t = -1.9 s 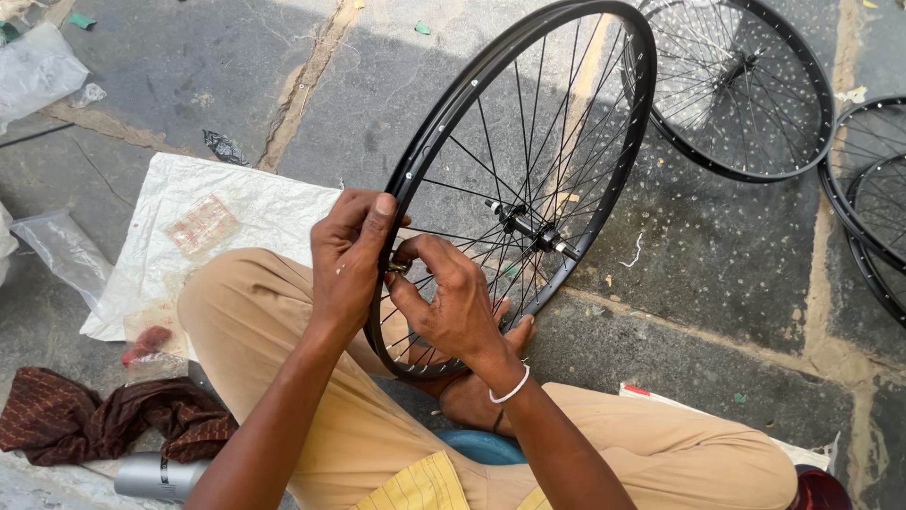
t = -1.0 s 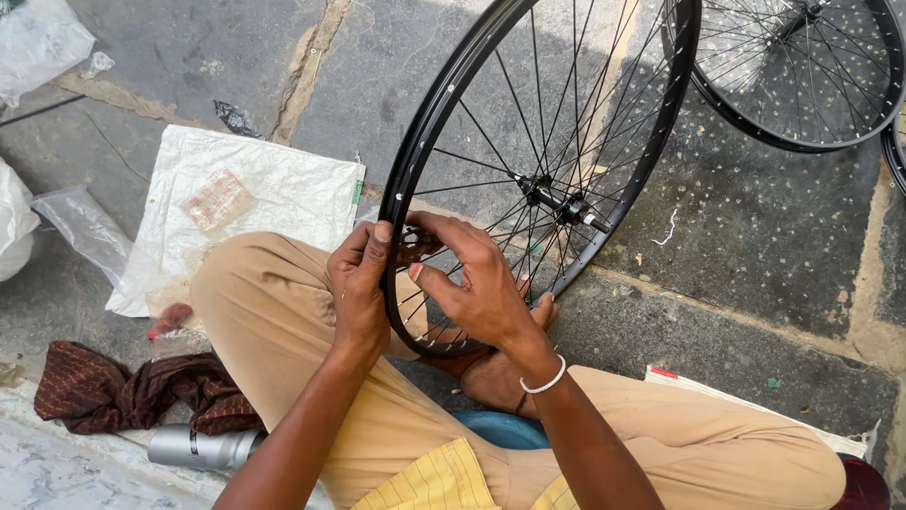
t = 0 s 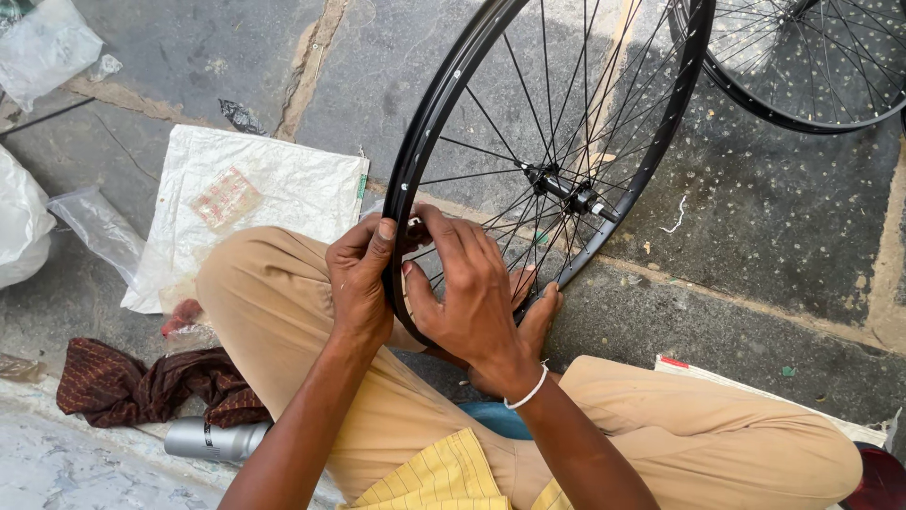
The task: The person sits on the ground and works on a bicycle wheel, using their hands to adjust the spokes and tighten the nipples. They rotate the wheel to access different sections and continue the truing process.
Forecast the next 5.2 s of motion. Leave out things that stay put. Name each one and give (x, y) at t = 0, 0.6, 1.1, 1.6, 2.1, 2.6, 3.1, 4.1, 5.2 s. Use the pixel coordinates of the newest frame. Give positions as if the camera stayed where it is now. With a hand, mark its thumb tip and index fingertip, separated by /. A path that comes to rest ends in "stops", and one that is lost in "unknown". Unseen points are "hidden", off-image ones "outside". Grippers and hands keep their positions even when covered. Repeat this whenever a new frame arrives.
black spoked bicycle wheel: (556, 167) (559, 169) (555, 171) (559, 173) (561, 174) (531, 181) (546, 170) (562, 173) (553, 173)
small round metal spoke wrench: (416, 232) (419, 233) (413, 238) (417, 236) (424, 234) (446, 220) (412, 221) stops
left hand: (389, 229)/(406, 227) (386, 228)/(397, 224) (384, 227)/(397, 222) (382, 227)/(397, 233) (391, 232)/(404, 224) (380, 186)/(396, 215) (381, 225)/(393, 225) (385, 226)/(398, 213) (374, 225)/(387, 219)
right hand: (416, 268)/(426, 215) (424, 260)/(429, 234) (418, 265)/(420, 225) (424, 251)/(425, 230) (416, 247)/(433, 227) (441, 219)/(451, 207) (420, 255)/(412, 202) (414, 261)/(417, 207) (414, 245)/(414, 220)

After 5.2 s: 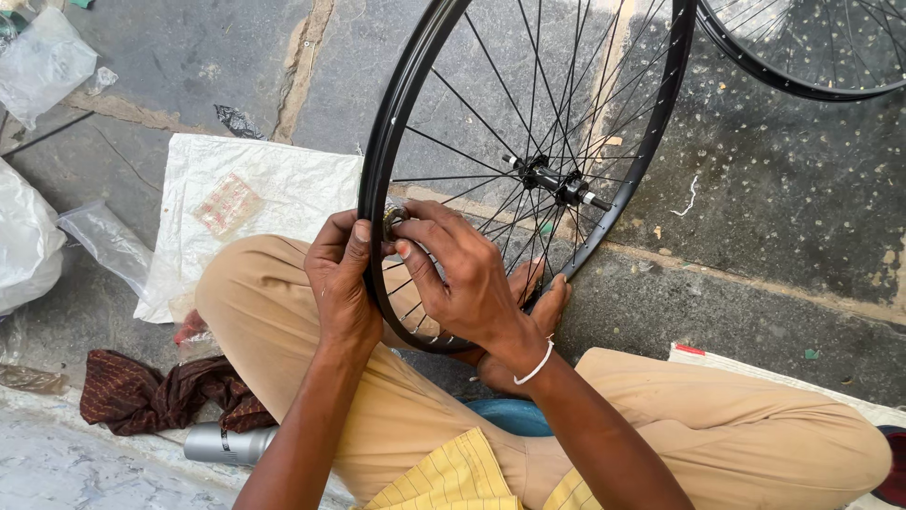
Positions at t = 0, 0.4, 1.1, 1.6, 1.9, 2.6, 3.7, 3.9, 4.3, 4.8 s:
black spoked bicycle wheel: (544, 160) (517, 180) (479, 159) (563, 133) (565, 139) (500, 148) (507, 166) (515, 163) (510, 147) (528, 164)
small round metal spoke wrench: (395, 222) (406, 234) (477, 233) (438, 236) (459, 252) hidden hidden hidden hidden hidden
left hand: (360, 221)/(373, 213) (386, 234)/(405, 221) (418, 208)/(432, 233) (410, 232)/(421, 235) (422, 241)/(427, 225) (448, 228)/(442, 245) (486, 293)/(465, 205) (491, 306)/(500, 222) (513, 262)/(470, 186) (480, 290)/(448, 256)
right hand: (402, 240)/(400, 215) (399, 258)/(410, 241) (465, 259)/(500, 230) (440, 267)/(429, 213) (450, 251)/(449, 219) (483, 266)/(470, 207) (484, 260)/(541, 222) (466, 268)/(510, 233) (480, 271)/(522, 222) (519, 252)/(515, 202)

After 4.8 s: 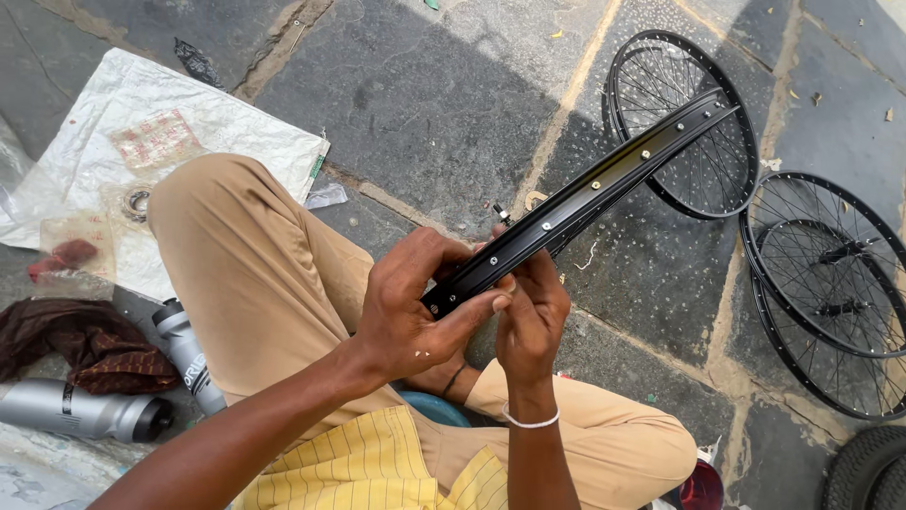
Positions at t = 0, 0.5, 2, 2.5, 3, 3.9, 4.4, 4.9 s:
black spoked bicycle wheel: (566, 215) (551, 233) (574, 213) (580, 219) (562, 211) (547, 213) stops
small round metal spoke wrench: hidden hidden hidden (494, 299) (511, 283) hidden hidden hidden
left hand: (495, 301)/(470, 267) (467, 325)/(447, 273) (477, 321)/(478, 271) (475, 322)/(467, 256) (490, 297)/(480, 249) (466, 318)/(456, 268) (476, 316)/(457, 264) (480, 330)/(474, 279)
right hand: (505, 281)/(505, 240) (483, 310)/(484, 282) (452, 294)/(478, 283) (454, 300)/(498, 280) (494, 301)/(531, 287) (492, 294)/(482, 281) (498, 302)/(495, 283) (477, 307)/(499, 281)

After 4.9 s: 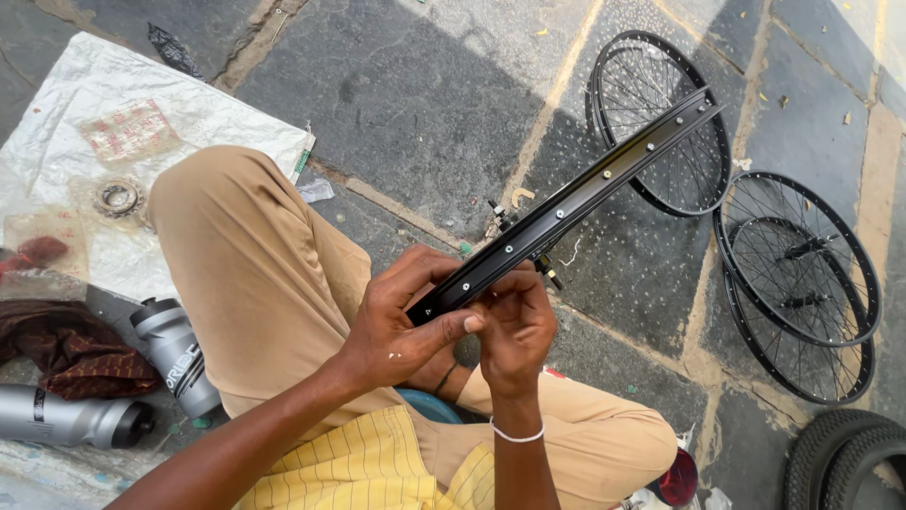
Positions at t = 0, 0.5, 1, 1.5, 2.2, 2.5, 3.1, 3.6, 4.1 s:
small round metal spoke wrench: hidden hidden hidden (497, 286) (474, 291) hidden hidden hidden hidden
left hand: (481, 331)/(474, 280) (493, 333)/(488, 279) (492, 332)/(479, 271) (489, 314)/(478, 265) (470, 306)/(456, 243) (469, 308)/(466, 245) (471, 303)/(452, 239) (484, 324)/(487, 256) (483, 302)/(483, 245)
right hand: (476, 308)/(496, 281) (487, 322)/(510, 290) (467, 298)/(493, 288) (482, 293)/(503, 261) (436, 267)/(462, 240) (473, 291)/(483, 276) (449, 272)/(483, 267) (456, 285)/(494, 270) (448, 288)/(478, 272)

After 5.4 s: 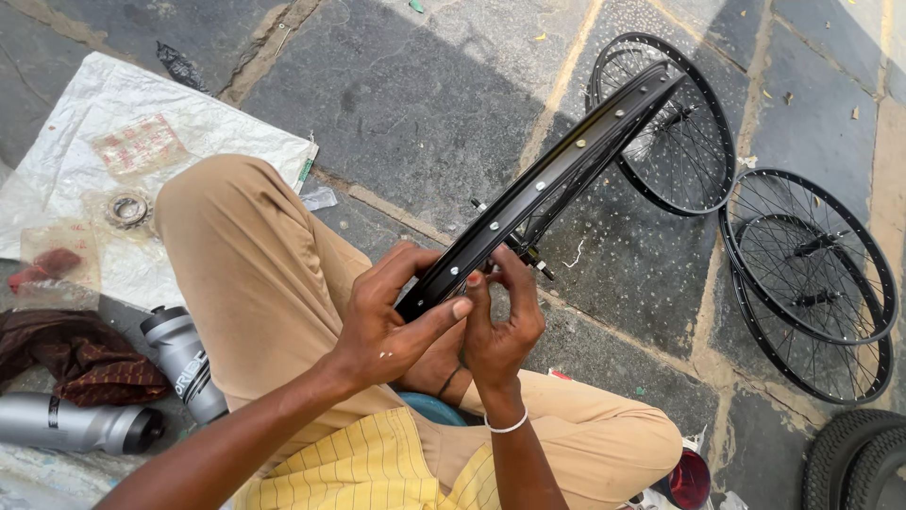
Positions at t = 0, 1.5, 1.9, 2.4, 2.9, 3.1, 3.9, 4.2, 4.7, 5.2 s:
black spoked bicycle wheel: (535, 205) (505, 220) (510, 214) (517, 201) (537, 205) (535, 205) (524, 226) (521, 216) stops
small round metal spoke wrench: (486, 269) hidden hidden (470, 271) (444, 276) (449, 277) hidden hidden hidden hidden
left hand: (463, 307)/(454, 267) (456, 319)/(432, 271) (462, 333)/(445, 278) (461, 298)/(447, 252) (430, 294)/(407, 260) (439, 300)/(417, 261) (470, 329)/(455, 270) (467, 325)/(462, 268) (468, 316)/(464, 262) (461, 321)/(462, 264)
right hand: (472, 278)/(497, 255) (467, 312)/(467, 286) (449, 322)/(457, 271) (462, 292)/(488, 266) (447, 288)/(442, 262) (452, 285)/(445, 260) (461, 295)/(487, 260) (435, 306)/(478, 293) (439, 293)/(471, 279) (442, 292)/(485, 275)

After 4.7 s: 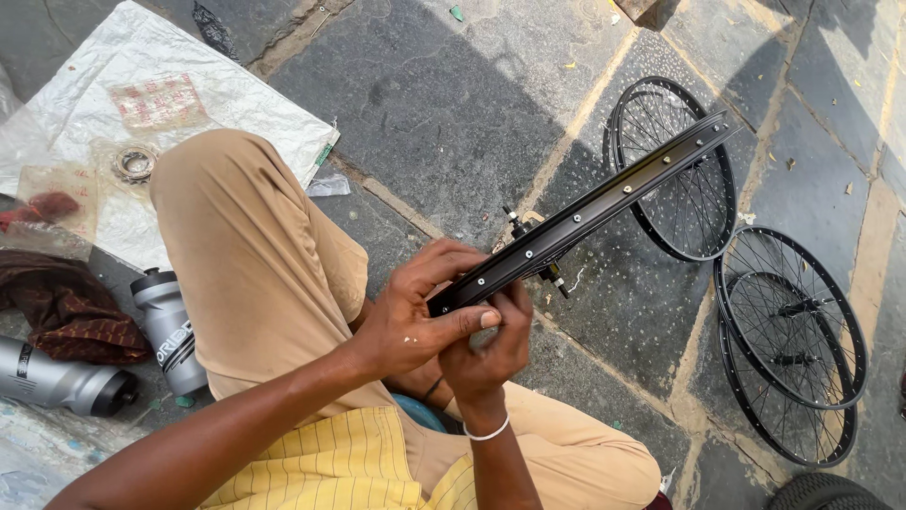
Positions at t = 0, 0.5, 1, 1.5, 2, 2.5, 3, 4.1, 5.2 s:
black spoked bicycle wheel: (566, 231) (565, 225) (562, 226) (571, 227) (590, 223) (585, 227) (582, 226) stops
small round metal spoke wrench: hidden hidden hidden hidden (514, 267) (495, 268) hidden hidden hidden
left hand: (495, 321)/(497, 265) (488, 325)/(495, 267) (486, 321)/(475, 240) (488, 320)/(465, 264) (497, 291)/(493, 239) (490, 300)/(484, 254) (505, 311)/(495, 254) (507, 314)/(491, 259) (493, 320)/(478, 265)
right hand: (466, 293)/(499, 284) (469, 292)/(513, 282) (479, 289)/(502, 266) (464, 282)/(489, 279) (495, 281)/(529, 268) (479, 284)/(498, 263) (496, 290)/(509, 240) (483, 276)/(513, 275) (465, 284)/(491, 249)

